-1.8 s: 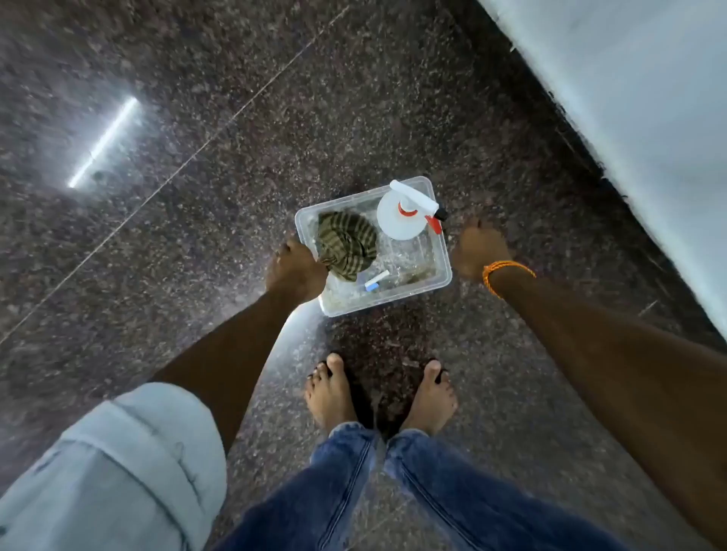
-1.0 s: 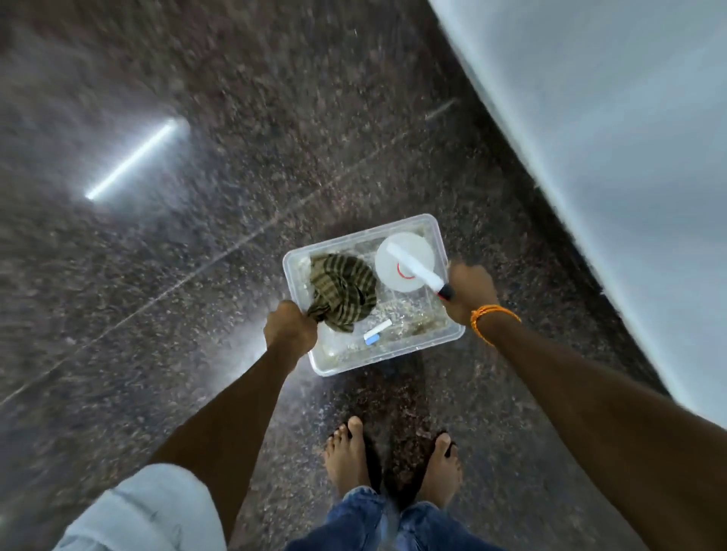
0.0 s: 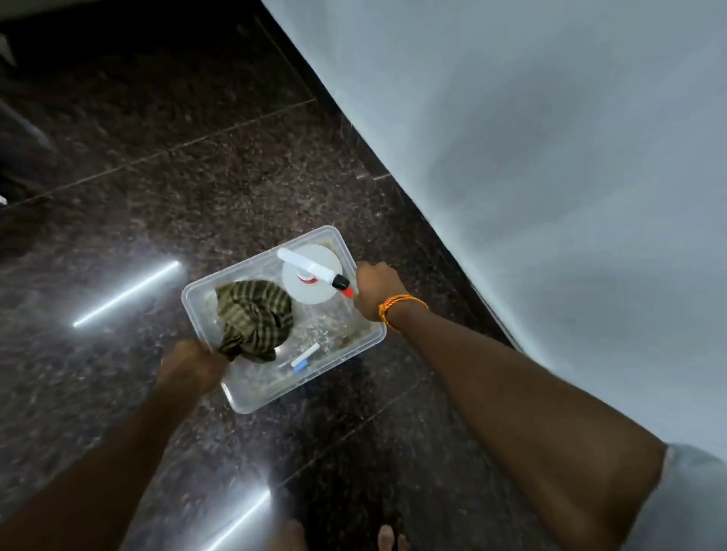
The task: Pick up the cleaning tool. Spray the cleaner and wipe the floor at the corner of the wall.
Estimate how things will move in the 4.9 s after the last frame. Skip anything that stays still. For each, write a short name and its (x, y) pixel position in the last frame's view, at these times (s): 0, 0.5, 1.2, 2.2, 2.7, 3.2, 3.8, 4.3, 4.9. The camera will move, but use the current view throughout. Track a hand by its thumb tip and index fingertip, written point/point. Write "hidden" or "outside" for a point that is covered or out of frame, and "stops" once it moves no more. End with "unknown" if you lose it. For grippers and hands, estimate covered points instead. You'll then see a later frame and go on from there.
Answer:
clear plastic tray: (284, 319) (270, 297) (274, 295) (272, 283) stops
white spray bottle with red trigger: (312, 274) (286, 255) (290, 245) (300, 245) (399, 288) (426, 303) (428, 295) (441, 312) (441, 319)
green checkered cloth: (254, 319) (246, 296) (249, 295) (255, 289) (281, 233) (343, 196) (377, 199) (408, 209) (401, 190)
left hand: (225, 362)/(215, 361) (229, 323)/(220, 326) (224, 313)/(216, 315) (267, 309)/(244, 281) (281, 226)/(281, 237) (346, 206)/(342, 207) (377, 201)/(380, 203) (418, 216)/(407, 215) (413, 196)/(401, 197)
right hand: (358, 292)/(364, 278) (323, 272)/(327, 262) (317, 269)/(324, 259) (279, 237)/(307, 213) (385, 244)/(398, 238) (408, 265)/(419, 255) (416, 255)/(422, 257) (431, 271)/(434, 270) (430, 277)/(431, 276)

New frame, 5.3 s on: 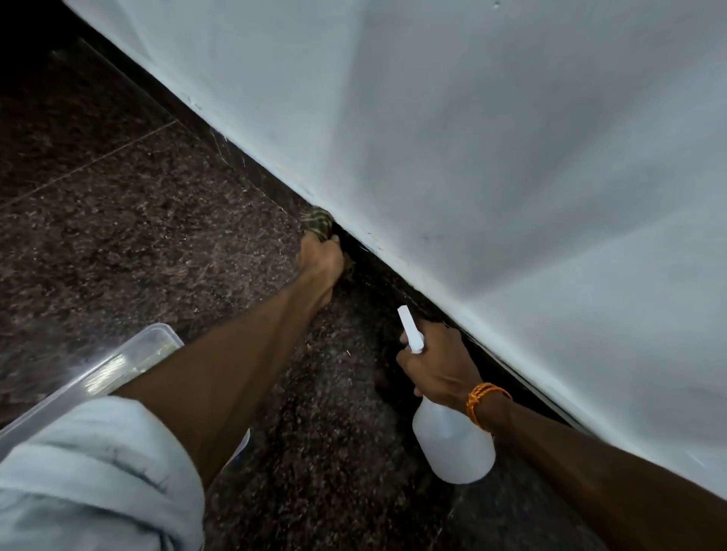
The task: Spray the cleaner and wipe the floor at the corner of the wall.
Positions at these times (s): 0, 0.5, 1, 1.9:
white spray bottle with red trigger: (444, 415) (499, 447) (541, 497) outside
green checkered cloth: (319, 225) (389, 287) (371, 260) (430, 312)
left hand: (334, 239)/(329, 235) (400, 303)/(386, 299) (386, 278)/(371, 276) (453, 351)/(437, 337)
right hand: (404, 352)/(408, 349) (458, 377)/(463, 373) (491, 415)/(492, 405) (531, 481)/(555, 493)

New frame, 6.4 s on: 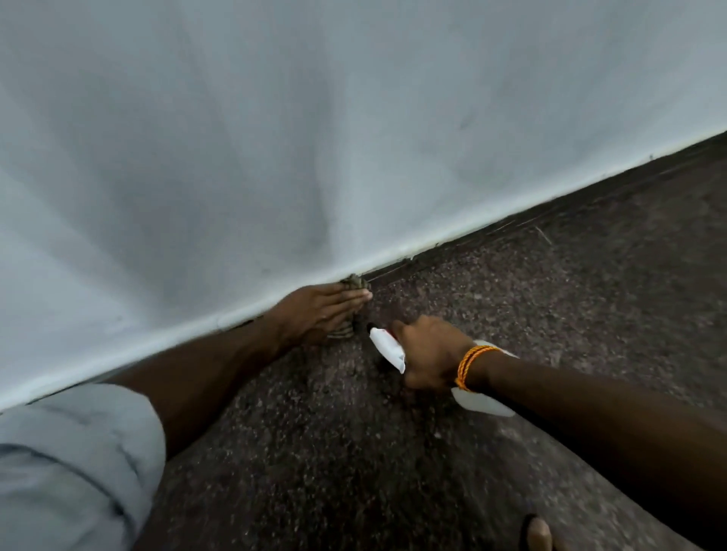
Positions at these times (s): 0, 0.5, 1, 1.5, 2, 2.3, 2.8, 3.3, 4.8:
white spray bottle with red trigger: (454, 373) (469, 357) (480, 350) (542, 382) (516, 357) (540, 357) (550, 382) (585, 349) (628, 311)
green checkered cloth: hidden hidden (272, 337) (383, 286) (400, 273) (394, 277) (442, 263) (410, 284) (476, 255)
right hand: (400, 359)/(397, 333) (423, 351)/(418, 331) (434, 342)/(428, 315) (482, 357)/(486, 342) (458, 324)/(464, 323) (486, 331)/(492, 322) (497, 348)/(498, 313) (524, 313)/(528, 300) (565, 286)/(567, 271)

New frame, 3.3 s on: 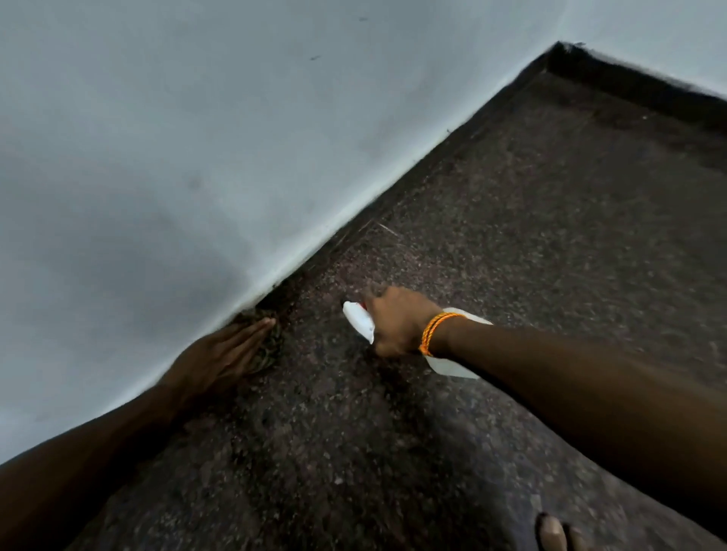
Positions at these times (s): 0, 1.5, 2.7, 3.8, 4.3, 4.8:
white spray bottle with red trigger: (429, 339) (460, 283) (508, 240) (518, 231) (523, 233) (518, 227)
green checkered cloth: (259, 339) (320, 280) (362, 244) (344, 260) (392, 204) (385, 213)
left hand: (247, 344)/(258, 319) (316, 283)/(326, 267) (359, 244)/(362, 238) (333, 261)/(338, 247) (389, 209)/(394, 196) (381, 216)/(390, 204)
right hand: (366, 328)/(371, 310) (401, 282)/(401, 265) (466, 239)/(452, 239) (473, 229)/(467, 220) (479, 236)/(467, 219) (475, 225)/(469, 212)

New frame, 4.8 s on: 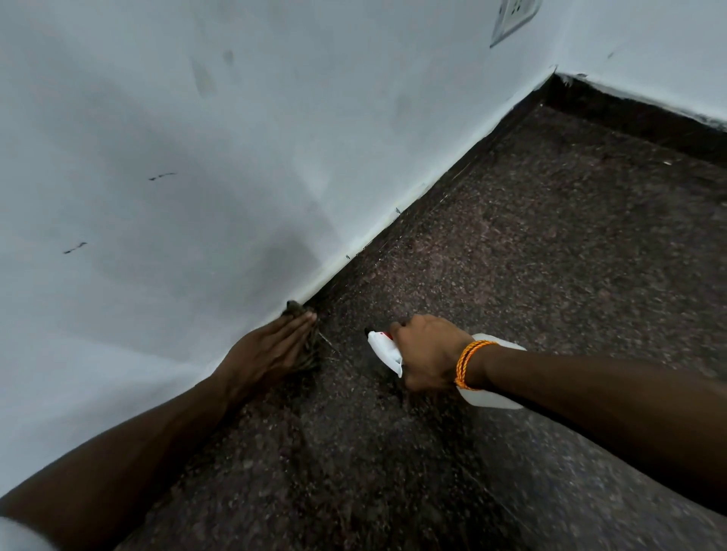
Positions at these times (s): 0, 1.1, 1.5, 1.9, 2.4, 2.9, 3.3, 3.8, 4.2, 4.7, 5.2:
white spray bottle with red trigger: (460, 367) (491, 331) (557, 284) (536, 250) (524, 254) (555, 247) (564, 241) (553, 235) (558, 233) (563, 227) (619, 183)
green checkered cloth: (301, 334) (367, 275) (337, 302) (373, 269) (378, 269) (372, 279) (414, 223) (394, 255) (426, 220) (446, 197) (435, 210)
left hand: (292, 342)/(310, 319) (361, 280)/(368, 262) (332, 304)/(327, 293) (369, 287)/(353, 278) (382, 276)/(386, 255) (369, 280)/(356, 267) (410, 230)/(418, 213) (387, 253)/(394, 240) (423, 223)/(425, 211) (442, 198)/(444, 189) (431, 207)/(425, 202)
right hand: (402, 363)/(401, 338) (441, 317)/(440, 296) (494, 279)/(487, 266) (479, 257)/(470, 243) (478, 261)/(464, 240) (507, 254)/(494, 237) (513, 243)/(505, 229) (508, 236)/(500, 225) (510, 235)/(502, 216) (517, 224)/(510, 205) (571, 187)/(557, 176)

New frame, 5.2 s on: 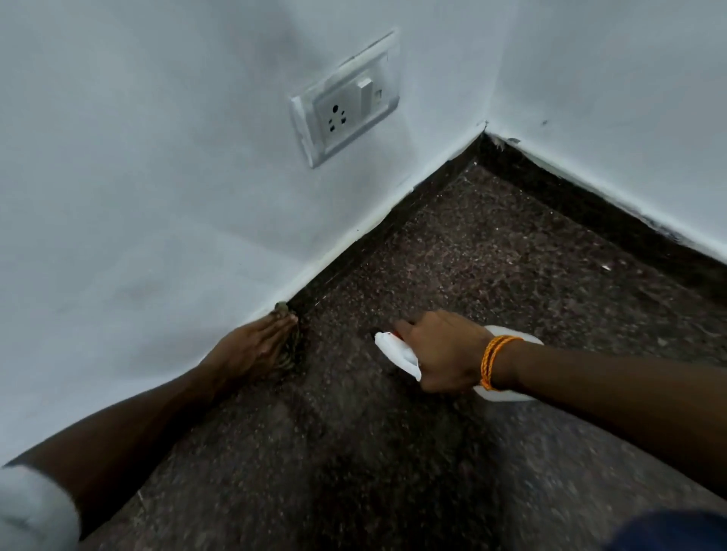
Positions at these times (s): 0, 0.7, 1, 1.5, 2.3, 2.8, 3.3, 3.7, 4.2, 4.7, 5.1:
white spray bottle with red trigger: (473, 361) (478, 315) (486, 316) (468, 307) (483, 295) (540, 247) (537, 254) (542, 277) (536, 286) (545, 277) (533, 246)
green checkered cloth: (285, 336) (307, 315) (341, 286) (312, 320) (336, 299) (398, 228) (405, 228) (366, 261) (422, 213) (437, 198) (422, 213)
left hand: (272, 339)/(279, 320) (291, 322)/(297, 301) (344, 300)/(353, 265) (294, 323)/(306, 302) (321, 300)/(330, 278) (392, 225)/(389, 220) (402, 234)/(397, 222) (356, 258)/(360, 248) (420, 217)/(433, 201) (430, 197)/(428, 191) (423, 208)/(418, 202)
right hand: (411, 359)/(405, 333) (427, 322)/(417, 297) (433, 324)/(425, 299) (417, 309)/(411, 284) (433, 293)/(429, 264) (485, 244)/(473, 232) (485, 249)/(479, 231) (500, 255)/(499, 242) (489, 264)/(495, 252) (502, 258)/(510, 243) (497, 204)/(505, 214)

